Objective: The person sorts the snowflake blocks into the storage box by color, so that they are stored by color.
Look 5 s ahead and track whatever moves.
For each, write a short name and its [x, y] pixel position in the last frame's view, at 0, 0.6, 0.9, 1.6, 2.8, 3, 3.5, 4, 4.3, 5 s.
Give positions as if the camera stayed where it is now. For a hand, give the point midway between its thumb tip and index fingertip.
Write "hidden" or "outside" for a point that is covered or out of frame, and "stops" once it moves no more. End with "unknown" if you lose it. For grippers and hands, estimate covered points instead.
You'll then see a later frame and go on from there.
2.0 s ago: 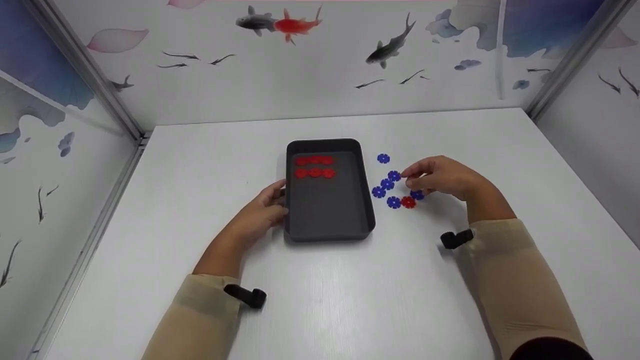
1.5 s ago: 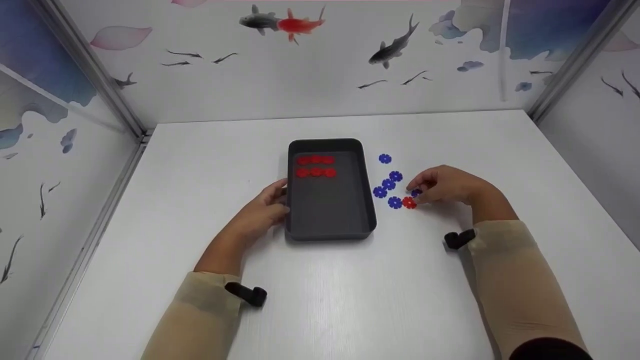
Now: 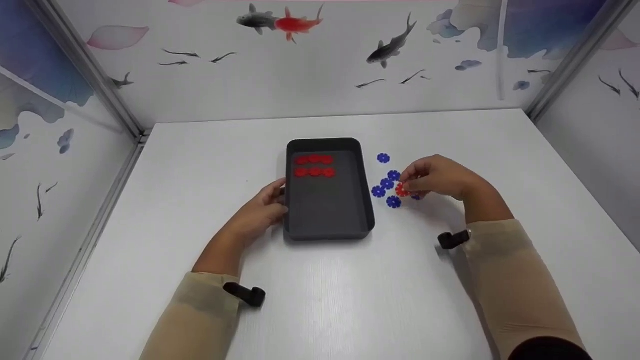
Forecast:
red snowflake block: [402, 190] [349, 171] [322, 165] [303, 182] stops
blue snowflake block: [383, 158] [383, 158] [383, 158] [383, 158] [383, 158] [383, 158] [382, 157] [383, 156] [384, 154] [360, 146]
right hand: [406, 188] [352, 167] [327, 162] [310, 179] [370, 141] [381, 146] [389, 157] [389, 160] [391, 156] [367, 147]

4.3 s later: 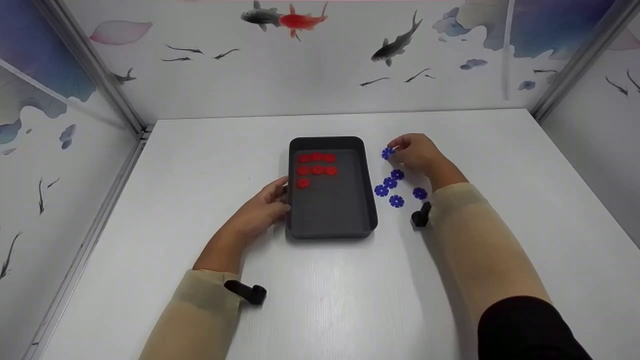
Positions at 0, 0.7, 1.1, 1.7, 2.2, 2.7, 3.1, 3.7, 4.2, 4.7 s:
blue snowflake block: [387, 153] [363, 145] [321, 163] [306, 190] [306, 197] stops
right hand: [394, 155] [370, 146] [327, 161] [313, 184] [315, 190] [324, 161] [372, 153] [407, 160] [406, 172] [403, 176]

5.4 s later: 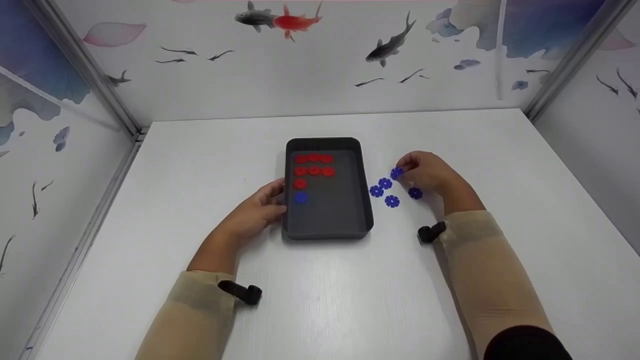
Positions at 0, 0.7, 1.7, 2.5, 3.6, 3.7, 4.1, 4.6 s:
blue snowflake block: [397, 173] [356, 159] [314, 193] stops
right hand: [403, 174] [363, 157] [322, 187] [328, 177] [421, 185] [421, 187] [419, 193] [418, 198]

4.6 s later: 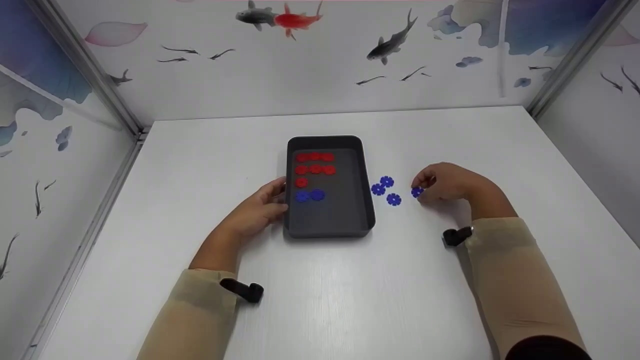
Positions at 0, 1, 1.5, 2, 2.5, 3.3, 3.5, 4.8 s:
blue snowflake block: [417, 192] [364, 174] [329, 178] [330, 192] stops
right hand: [420, 196] [370, 173] [336, 175] [335, 186] [339, 184] [382, 165] [385, 168] [394, 179]

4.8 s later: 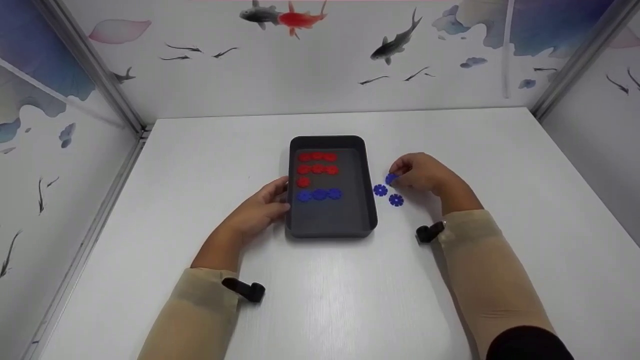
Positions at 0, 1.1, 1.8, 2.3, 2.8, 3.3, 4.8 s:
blue snowflake block: [391, 179] [324, 180] [307, 202] [305, 207] stops
right hand: [396, 180] [329, 176] [315, 196] [314, 198] [324, 183] [375, 178] [402, 202]

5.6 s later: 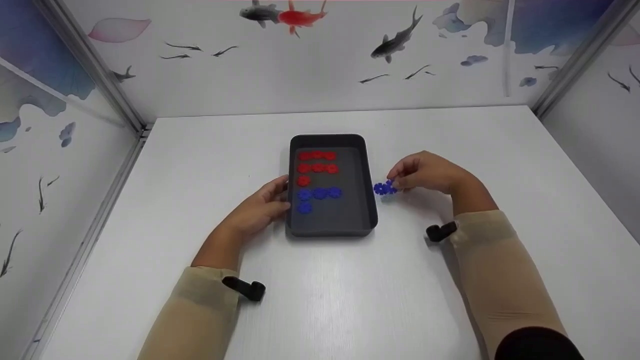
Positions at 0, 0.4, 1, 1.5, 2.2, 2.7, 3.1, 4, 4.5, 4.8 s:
blue snowflake block: [391, 187] [363, 183] [326, 179] [322, 201] [321, 207] stops
right hand: [395, 184] [369, 179] [330, 174] [326, 193] [327, 191] [362, 173] [379, 175] [385, 192] [385, 188] [381, 185]

